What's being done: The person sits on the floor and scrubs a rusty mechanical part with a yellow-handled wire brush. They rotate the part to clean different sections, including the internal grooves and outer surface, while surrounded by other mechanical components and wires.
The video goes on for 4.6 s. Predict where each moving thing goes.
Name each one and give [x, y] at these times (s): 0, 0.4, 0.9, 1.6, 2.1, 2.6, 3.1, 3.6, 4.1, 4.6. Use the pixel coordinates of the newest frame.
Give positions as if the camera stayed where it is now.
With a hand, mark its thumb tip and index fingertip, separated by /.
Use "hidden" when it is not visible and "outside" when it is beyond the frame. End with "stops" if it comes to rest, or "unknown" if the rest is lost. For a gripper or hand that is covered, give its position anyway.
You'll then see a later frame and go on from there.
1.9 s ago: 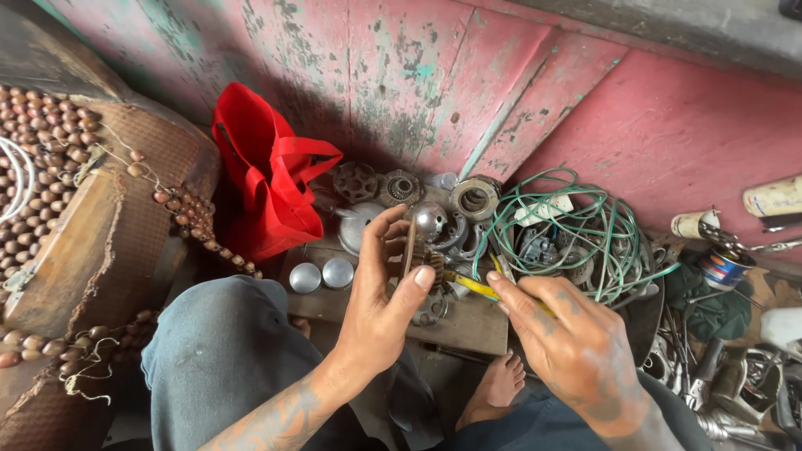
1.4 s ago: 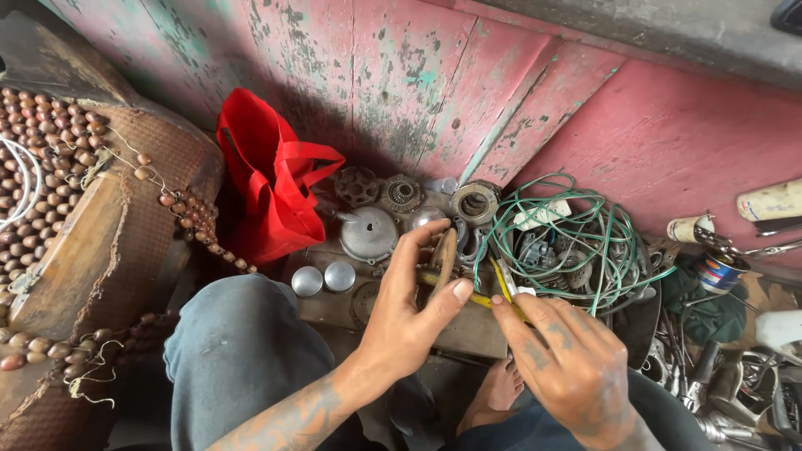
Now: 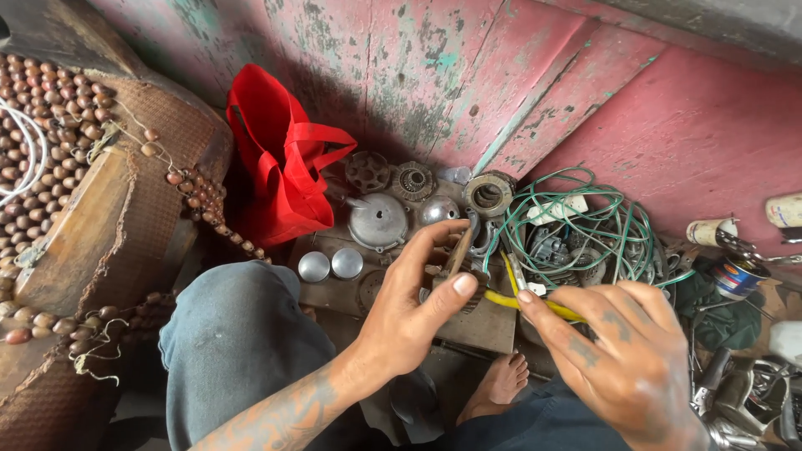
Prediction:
rusty gear with disc flange: [460, 263] [442, 265] [438, 270] [420, 277] [418, 283] [448, 309] [451, 311] [454, 311] [454, 314] [451, 306]
yellow-handled wire brush: [529, 306] [519, 307] [526, 319] [524, 320] [562, 292] [556, 317] [569, 325] [569, 320] [568, 314] [563, 315]
left hand: [468, 277]/[471, 226] [427, 249]/[442, 216] [427, 251]/[441, 216] [382, 237]/[446, 228] [394, 246]/[429, 214] [464, 270]/[446, 263] [466, 268]/[456, 266] [463, 266]/[448, 264] [457, 268]/[441, 258] [456, 265]/[417, 251]
right hand: [534, 311]/[521, 301] [539, 327]/[509, 300] [546, 331]/[507, 309] [534, 324]/[503, 308] [579, 307]/[566, 287] [537, 319]/[553, 303] [547, 326]/[563, 311] [546, 319]/[565, 304] [543, 321]/[561, 304] [539, 323]/[559, 306]

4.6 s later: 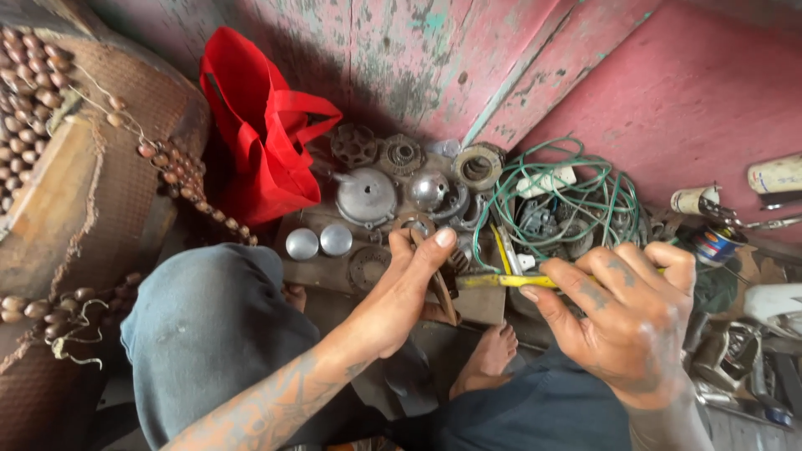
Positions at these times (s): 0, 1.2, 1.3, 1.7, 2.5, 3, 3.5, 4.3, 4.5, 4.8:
rusty gear with disc flange: [442, 278] [455, 276] [453, 286] [460, 304] [470, 295] [459, 280] [449, 264] [458, 275] [460, 283] [461, 283]
yellow-handled wire brush: [555, 281] [637, 230] [629, 251] [559, 313] [535, 314] [525, 286] [532, 263] [565, 261] [568, 272] [571, 271]
left hand: [447, 233]/[406, 225] [447, 231]/[458, 252] [445, 232]/[473, 267] [452, 273]/[444, 274] [459, 255]/[477, 260] [454, 244]/[456, 248] [438, 222]/[443, 236] [464, 238]/[455, 238] [470, 247]/[461, 246] [469, 249]/[461, 247]
right hand: [532, 289]/[551, 273] [604, 232]/[620, 233] [614, 254]/[618, 251] [540, 321]/[544, 305] [526, 324]/[522, 313] [513, 296]/[516, 283] [522, 271]/[515, 262] [522, 275]/[528, 269] [527, 285]/[532, 277] [531, 282]/[537, 276]

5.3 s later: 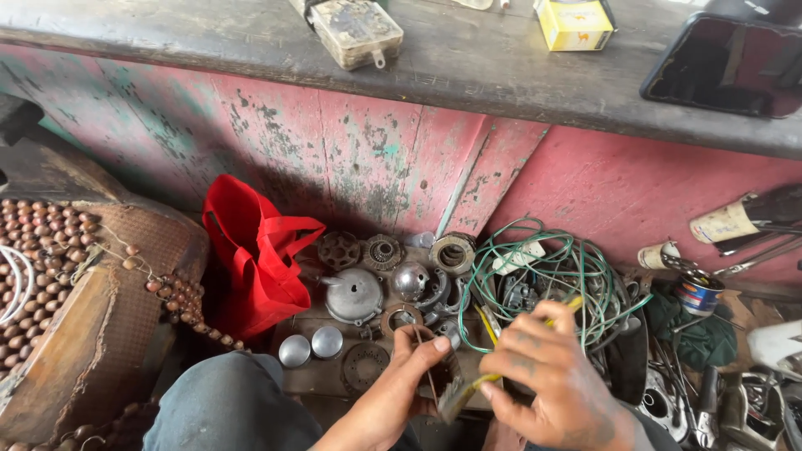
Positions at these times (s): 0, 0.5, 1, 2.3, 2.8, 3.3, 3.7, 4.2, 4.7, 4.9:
rusty gear with disc flange: [435, 375] [437, 385] [440, 383] [429, 395] [424, 406] [430, 394] [434, 396] [421, 398] [413, 395] [411, 392]
yellow-handled wire brush: [508, 361] [517, 353] [523, 354] [506, 360] [526, 335] [501, 354] [511, 337] [487, 346] [482, 361] [493, 360]
left hand: [441, 336]/[435, 341] [448, 351]/[436, 351] [450, 351]/[437, 341] [434, 353]/[435, 359] [424, 365]/[454, 369] [417, 358]/[454, 370] [414, 344]/[469, 361] [400, 347]/[453, 366] [394, 344]/[448, 347] [385, 341]/[443, 341]
right hand: [482, 373]/[488, 369] [485, 373]/[492, 370] [487, 371]/[495, 365] [476, 376]/[487, 370] [494, 362]/[510, 361] [478, 369]/[487, 363] [479, 352]/[481, 348] [462, 358]/[467, 352] [456, 368]/[458, 359] [464, 364]/[470, 363]

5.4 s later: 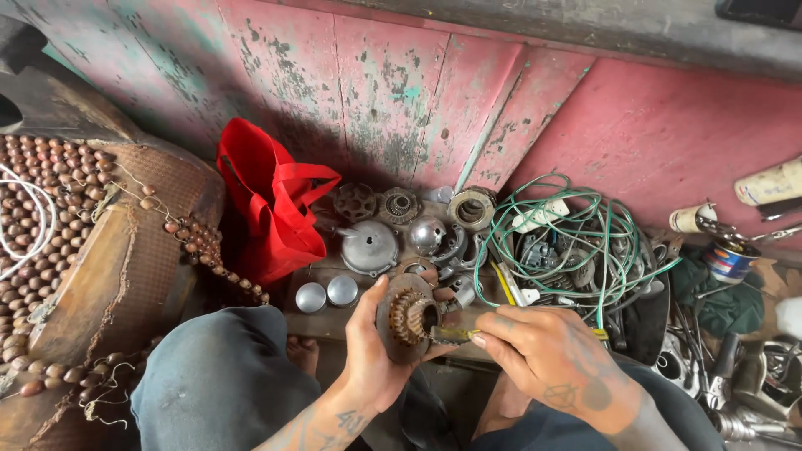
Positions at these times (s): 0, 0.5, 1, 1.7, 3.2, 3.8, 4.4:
rusty gear with disc flange: [409, 318] [436, 330] [417, 362] [446, 318] [454, 352] [422, 327] [445, 357]
yellow-handled wire brush: [511, 335] [536, 343] [521, 372] [505, 355] [495, 363] [492, 357] [482, 354]
left hand: [383, 279]/[434, 275] [422, 299]/[452, 276] [424, 393]/[455, 298] [448, 321]/[464, 275] [455, 403]/[473, 307] [407, 386]/[436, 281] [442, 414]/[462, 303]
right hand: [479, 336]/[488, 339] [496, 349]/[509, 340] [494, 372]/[481, 369] [475, 351]/[488, 355] [453, 368]/[459, 354] [488, 368]/[469, 341] [482, 365]/[464, 340]

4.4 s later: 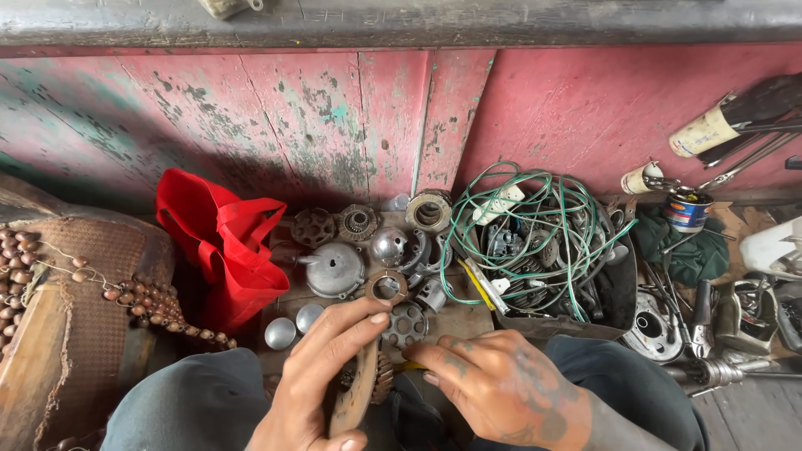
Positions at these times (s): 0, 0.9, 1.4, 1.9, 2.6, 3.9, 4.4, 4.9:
rusty gear with disc flange: [361, 383] [220, 348] [270, 318] [322, 287] [403, 354] [414, 383] [413, 382] [406, 388]
yellow-handled wire brush: [432, 363] [457, 410] [519, 407] [557, 406] [475, 312] [450, 336] [465, 319] [456, 313]
left hand: [351, 446]/[383, 321] [193, 316]/[204, 267] unknown
right hand: [434, 374]/[412, 353] [439, 447]/[468, 376] unknown

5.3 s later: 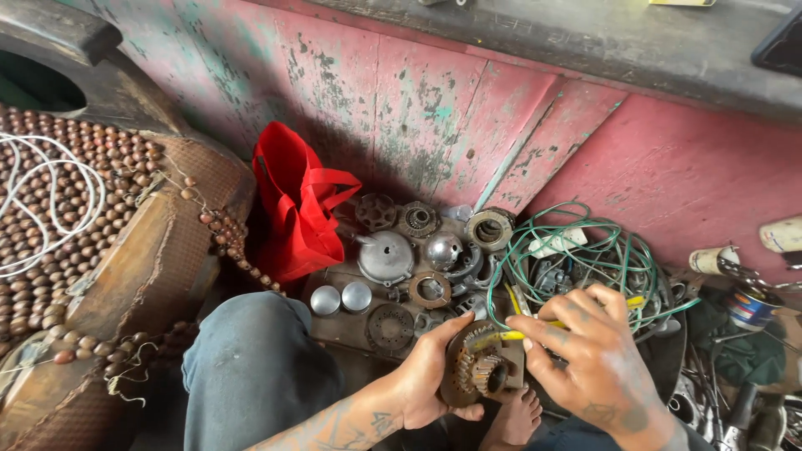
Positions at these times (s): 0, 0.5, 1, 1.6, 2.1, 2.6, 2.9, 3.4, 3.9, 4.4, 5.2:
rusty gear with disc flange: [476, 366] [494, 368] [492, 362] [465, 347] [463, 356] [458, 356] [461, 358] [459, 357] [453, 351] [454, 355] [460, 364]
yellow-handled wire brush: [549, 326] [569, 325] [571, 319] [530, 292] [513, 286] [503, 300] [509, 297] [499, 304] [503, 304] [523, 307] [535, 308]
left hand: [469, 309]/[509, 350] [489, 312]/[528, 350] [486, 306]/[524, 355] [455, 293]/[491, 330] [474, 326]/[497, 335] [470, 378]/[453, 306] [454, 302]/[480, 333] [454, 302]/[474, 339] [449, 297]/[480, 333] [448, 301]/[487, 335] [457, 304]/[501, 351]
right hand: [528, 337]/[508, 324] [525, 335]/[528, 328] [530, 327]/[534, 323] [483, 297]/[494, 299] [481, 298]/[488, 300] [463, 317]/[474, 312] [470, 313]/[479, 305] [458, 322]/[474, 318] [466, 316]/[480, 311] [479, 317]/[495, 315] [499, 315]/[510, 313]

